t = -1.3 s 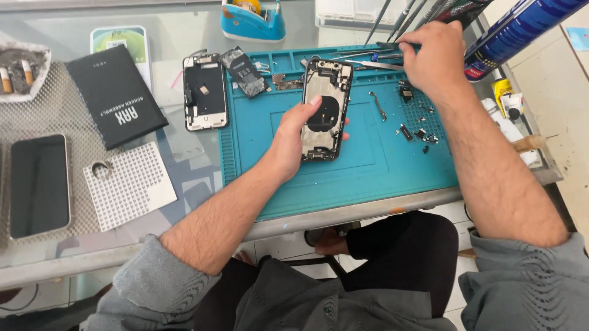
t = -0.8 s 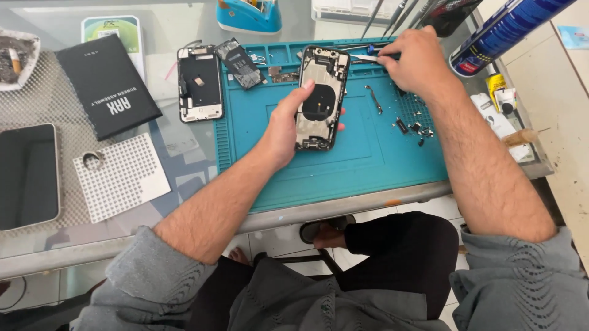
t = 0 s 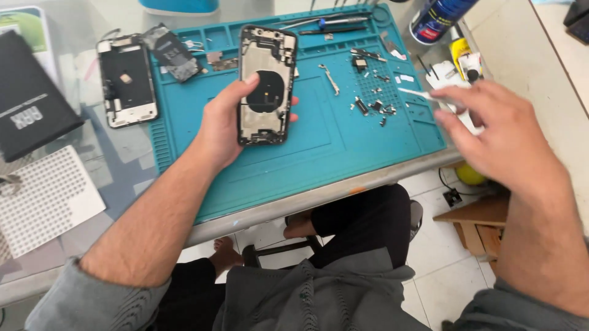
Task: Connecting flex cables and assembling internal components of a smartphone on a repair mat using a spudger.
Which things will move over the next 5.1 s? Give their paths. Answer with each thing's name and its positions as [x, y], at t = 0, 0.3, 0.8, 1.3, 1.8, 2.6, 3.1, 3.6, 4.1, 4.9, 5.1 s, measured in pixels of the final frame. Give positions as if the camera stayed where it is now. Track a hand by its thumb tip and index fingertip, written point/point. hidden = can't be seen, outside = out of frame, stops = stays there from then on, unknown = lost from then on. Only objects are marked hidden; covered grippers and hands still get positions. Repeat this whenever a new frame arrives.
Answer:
open smartphone rear housing: [266, 86] [267, 85] [267, 84] [268, 85] [268, 86] [274, 86] [239, 72] [241, 72] [246, 79] stops
thin metal spudger: [429, 96] [452, 154] [434, 147] [428, 137] [432, 138] [372, 138] [293, 108] [289, 108] [289, 116] [287, 117] [285, 119]
left hand: [255, 78]/[285, 78] [254, 76]/[285, 78] [255, 74]/[286, 75] [257, 74]/[286, 75] [259, 78]/[285, 76] [270, 123]/[285, 82] [230, 67]/[266, 74] [219, 58]/[265, 65] stops
right hand: [447, 110]/[432, 93] [466, 164]/[454, 145] [444, 158]/[438, 142] [438, 148]/[433, 134] [442, 148]/[438, 133] [381, 142]/[377, 131] [307, 107]/[293, 103] [302, 104]/[291, 105] [299, 114]/[286, 110] [298, 118]/[287, 114] [296, 119]/[285, 113]

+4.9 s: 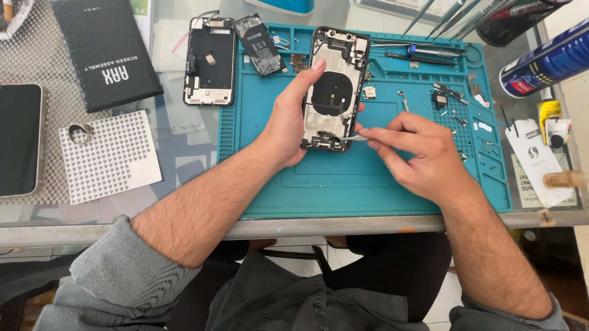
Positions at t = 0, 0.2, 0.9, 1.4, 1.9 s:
open smartphone rear housing: [335, 90] [335, 89] [338, 92] [341, 94] [344, 106]
thin metal spudger: [360, 138] [358, 139] [357, 139] [363, 137] [379, 134]
left hand: [322, 64]/[356, 83] [321, 63]/[357, 85] [322, 62]/[361, 75] [331, 65]/[364, 89] [340, 65]/[369, 92]
right hand: [371, 142]/[363, 135] [369, 143]/[361, 134] [367, 144]/[359, 134] [370, 140]/[368, 131] [388, 131]/[386, 128]

